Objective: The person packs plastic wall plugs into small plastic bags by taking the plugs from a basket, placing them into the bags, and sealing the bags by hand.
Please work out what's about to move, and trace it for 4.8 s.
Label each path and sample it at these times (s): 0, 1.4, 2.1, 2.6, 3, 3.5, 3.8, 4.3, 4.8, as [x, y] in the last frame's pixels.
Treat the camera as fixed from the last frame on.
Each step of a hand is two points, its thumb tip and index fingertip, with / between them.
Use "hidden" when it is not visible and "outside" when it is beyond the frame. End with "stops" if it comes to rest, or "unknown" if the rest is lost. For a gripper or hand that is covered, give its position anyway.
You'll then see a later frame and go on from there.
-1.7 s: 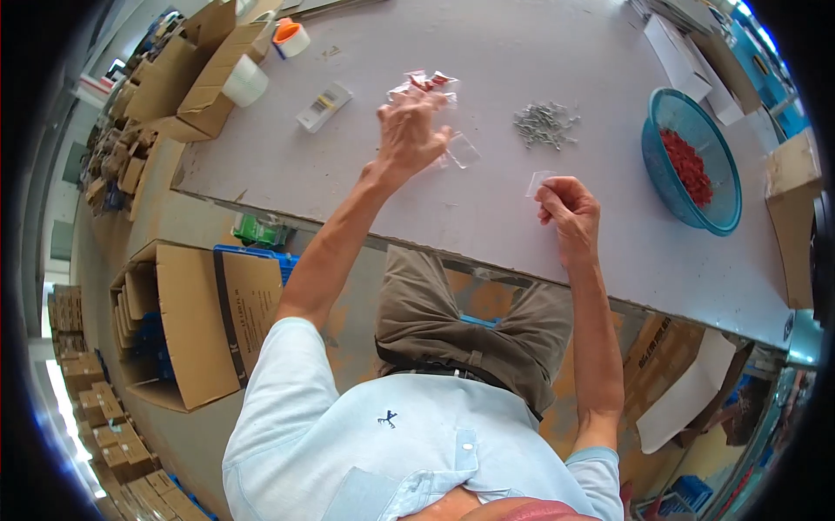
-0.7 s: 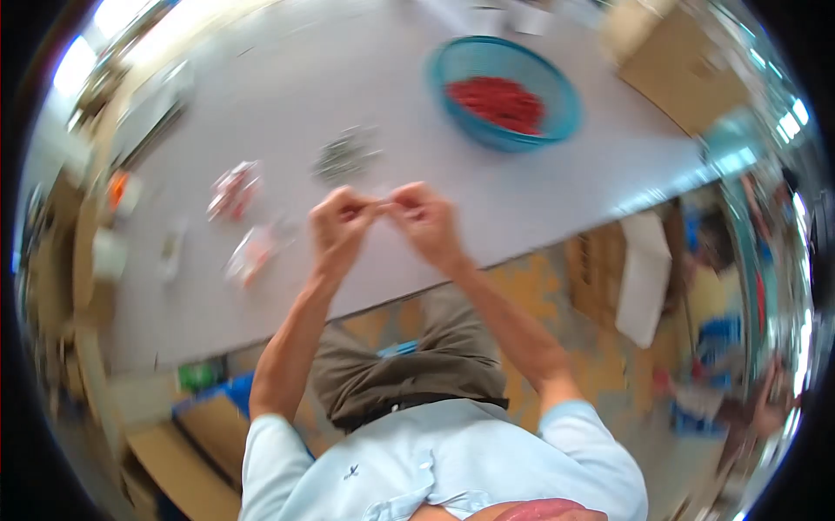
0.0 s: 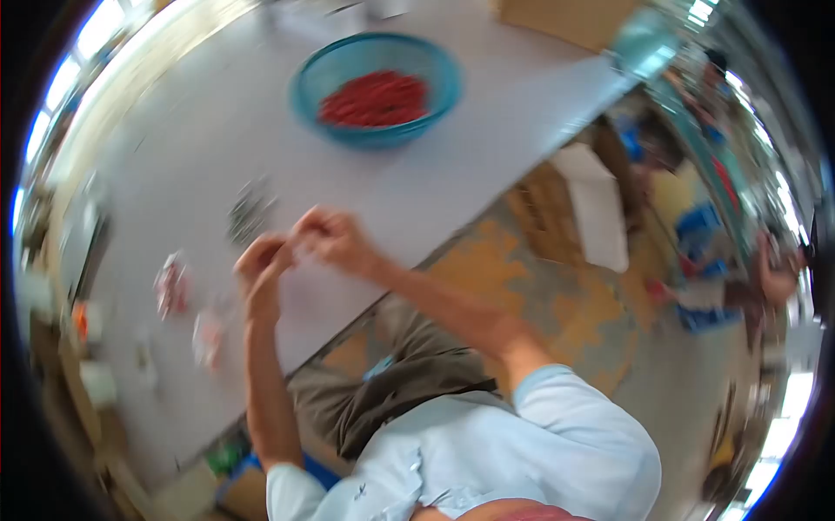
small clear zip bag: [292, 242] [297, 241] [283, 248] [274, 257] [266, 254] [252, 249] [243, 247] [245, 248] [260, 248]
small metal screw: hidden hidden hidden hidden [249, 221] [251, 219] [245, 221] [260, 262] [266, 258]
left hand: [288, 250]/[290, 244] [293, 241]/[288, 244] [272, 261]/[272, 259] [268, 263]/[265, 259] [261, 261]/[259, 258] [254, 259]/[252, 258] [245, 259]/[244, 255] [244, 259]/[239, 256] [260, 259]/[256, 255]
right hand: [305, 233]/[299, 232] [304, 242]/[306, 240] [301, 237]/[297, 231] [256, 228]/[244, 221] [251, 224]/[252, 220] [247, 217]/[252, 217] [244, 219]/[248, 220] [260, 258]/[264, 263] [270, 251]/[270, 259]

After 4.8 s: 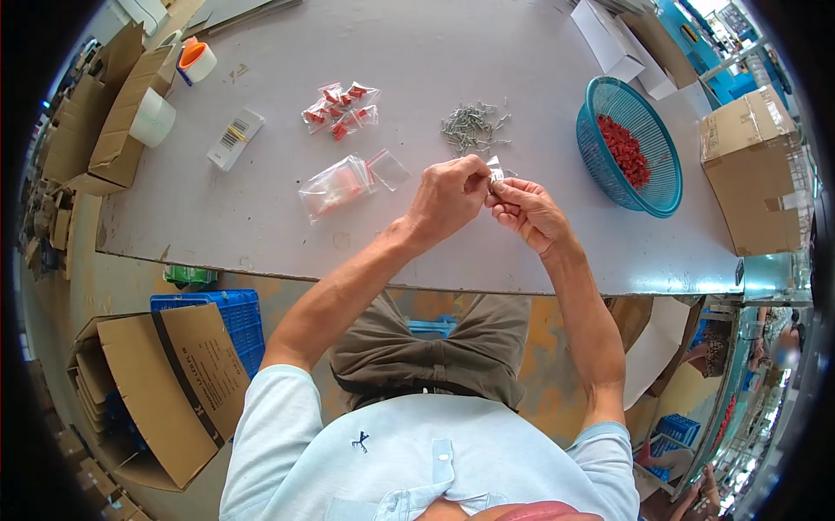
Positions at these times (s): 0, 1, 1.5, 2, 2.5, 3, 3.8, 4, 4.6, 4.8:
small clear zip bag: [494, 171] [488, 176] [457, 148] [469, 152] [482, 166] [487, 164] [546, 194] [540, 182] [536, 181] [533, 182]
red plastic wall plugs: hidden hidden hidden hidden hidden hidden hidden hidden [629, 185] [588, 220]
small metal screw: hidden hidden [493, 194] [487, 171] [483, 168] hidden hidden hidden hidden hidden
left hand: [484, 178]/[486, 172] [483, 174]/[482, 172] [452, 146]/[452, 147] [461, 154]/[458, 151] [472, 166]/[471, 166] [470, 158]/[472, 159] [537, 189]/[537, 187] [528, 178]/[529, 174] [525, 178]/[525, 176] [523, 178]/[522, 177]
right hand: [501, 182]/[494, 188] [495, 172]/[494, 164] [499, 178]/[498, 171] [492, 173]/[494, 171] [494, 151]/[493, 151] [547, 174]/[546, 170] [626, 178]/[619, 166] [626, 166]/[623, 161] [627, 182]/[629, 180] [582, 213]/[577, 215]

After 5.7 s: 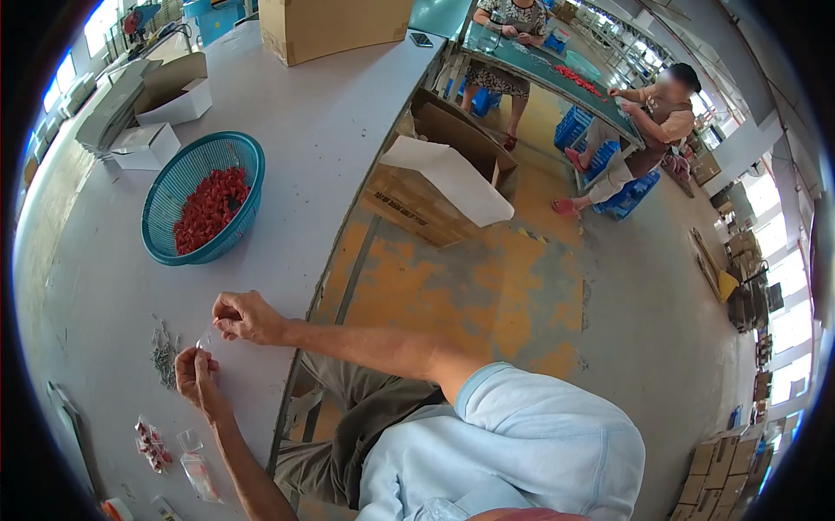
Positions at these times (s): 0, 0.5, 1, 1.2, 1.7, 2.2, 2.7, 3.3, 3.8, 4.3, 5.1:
small clear zip bag: [205, 340] [194, 347] [197, 346] [198, 346] [201, 347] [199, 347] [202, 353] [206, 353] [207, 351] [206, 362] [177, 388]
red plastic wall plugs: [226, 315] [228, 314] hidden hidden hidden [203, 345] [202, 353] [204, 353] [206, 359] [208, 364] [177, 388]
left hand: [199, 350]/[197, 349] [197, 356]/[196, 353] [194, 356]/[191, 353] [195, 356]/[192, 353] [199, 356]/[195, 351] [196, 352]/[194, 351] [199, 356]/[201, 351] [202, 354]/[202, 352] [202, 354]/[204, 351] [196, 360]/[200, 363] [174, 400]/[175, 399]
right hand: [218, 323]/[221, 321] [222, 326]/[223, 323] [220, 332]/[223, 323] [220, 332]/[223, 321] [220, 325]/[220, 323] [207, 349]/[201, 340] [204, 356]/[201, 350] [195, 347]/[207, 341] [203, 349]/[206, 344] [203, 345]/[201, 337] outside

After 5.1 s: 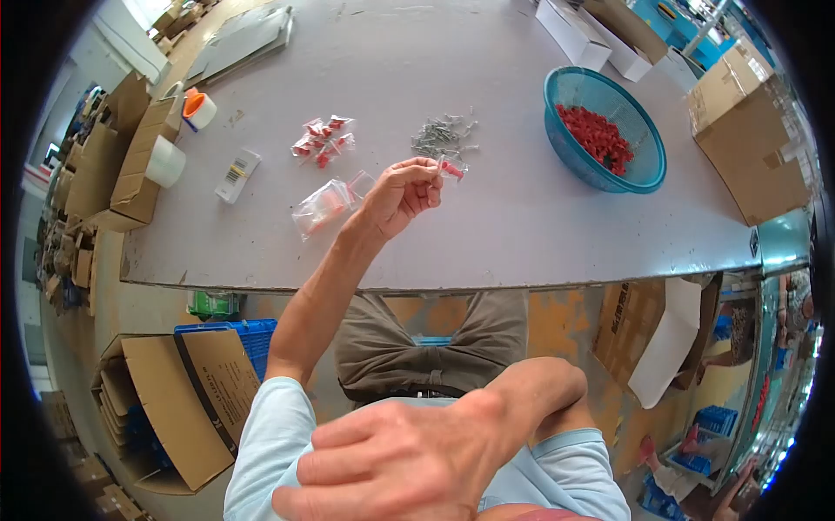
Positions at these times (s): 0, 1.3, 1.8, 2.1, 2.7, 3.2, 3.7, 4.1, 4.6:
small clear zip bag: [451, 169] [474, 214] [472, 219] [472, 221] [474, 222] [594, 144] hidden hidden hidden
small clear zip bag: [363, 185] [363, 185] [363, 185] [363, 185] [363, 185] [363, 185] [363, 185] [375, 190] [421, 214]
red plastic wall plugs: [451, 169] [470, 217] [467, 223] [466, 225] [472, 225] [597, 148] hidden hidden hidden
left hand: [434, 168]/[436, 169] [466, 205]/[470, 201] [467, 209]/[468, 204] [467, 212]/[469, 209] [467, 212]/[467, 208] [469, 225]/[466, 222] [344, 222]/[339, 208] [344, 220]/[340, 202] [403, 220]/[414, 217]
right hand: [321, 516]/outside [477, 205]/[475, 208] [479, 205]/[477, 207] [477, 208]/[476, 210] [481, 212]/[480, 213] [615, 138]/[614, 124] [389, 210]/[387, 192] [383, 195]/[382, 188] [434, 212]/[433, 215]

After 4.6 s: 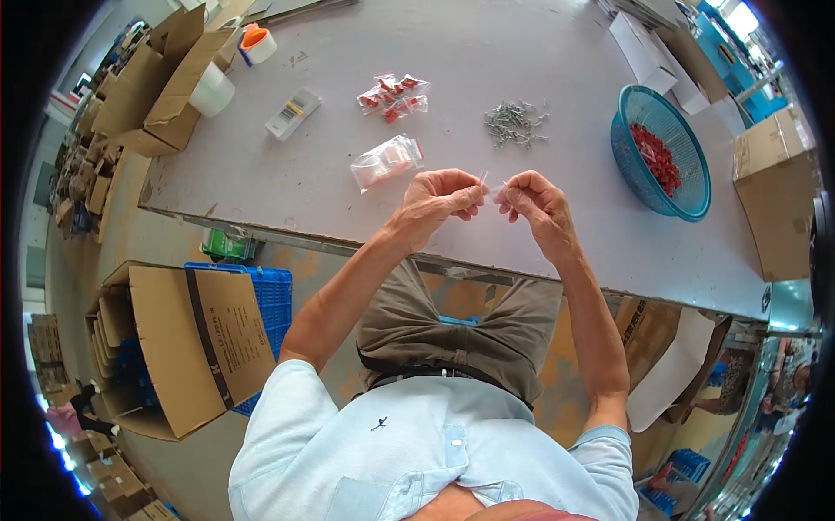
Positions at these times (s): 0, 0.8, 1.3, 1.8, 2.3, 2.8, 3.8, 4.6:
small clear zip bag: [492, 189] [507, 179] [511, 189] [517, 192] [509, 176] [511, 180] [510, 164] [509, 162]
left hand: [478, 190]/[486, 190] [515, 197]/[507, 198] [515, 202]/[513, 199] [512, 201]/[512, 200] [505, 189]/[503, 186] [506, 188]/[503, 187] [499, 173]/[499, 167] [498, 171]/[499, 166]
right hand: [509, 189]/[506, 192] [515, 191]/[516, 191] [525, 197]/[518, 196] [520, 199]/[518, 203] [514, 188]/[513, 192] [520, 199]/[522, 198] [538, 146]/[531, 128] [515, 133]/[519, 135]

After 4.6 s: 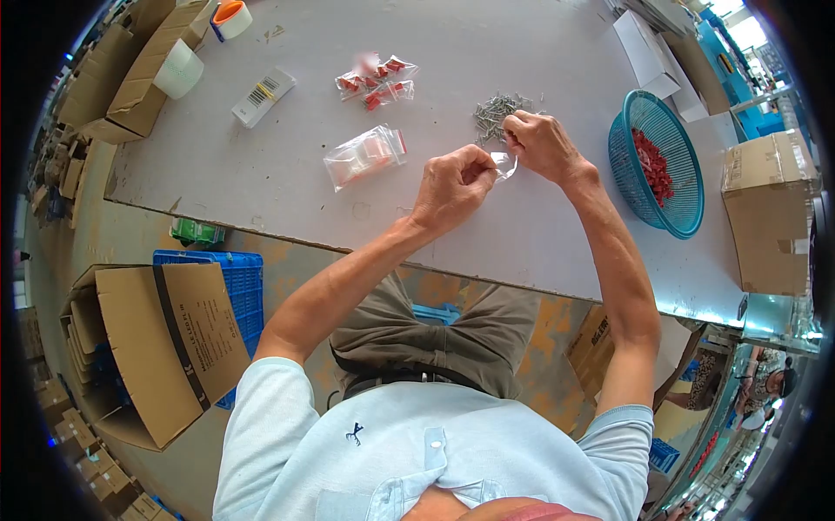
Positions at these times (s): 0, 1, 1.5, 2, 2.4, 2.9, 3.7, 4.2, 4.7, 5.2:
small clear zip bag: [502, 164] [490, 153] [490, 156] [504, 174] [496, 165] [497, 164] [495, 163] [496, 162] [502, 172] [495, 180]
small metal screw: hidden [520, 129] [493, 178] [501, 181] hidden hidden hidden hidden hidden hidden
small metal screw: hidden hidden hidden hidden hidden hidden [522, 212] [501, 183] [500, 179] hidden
right hand: [510, 131]/[515, 133] [522, 140]/[520, 137] [499, 176]/[499, 171] [506, 175]/[519, 163] [544, 151]/[541, 148] [530, 161]/[533, 158] [537, 214]/[525, 212] [508, 183]/[516, 174] [510, 177]/[510, 170] [532, 164]/[531, 165]

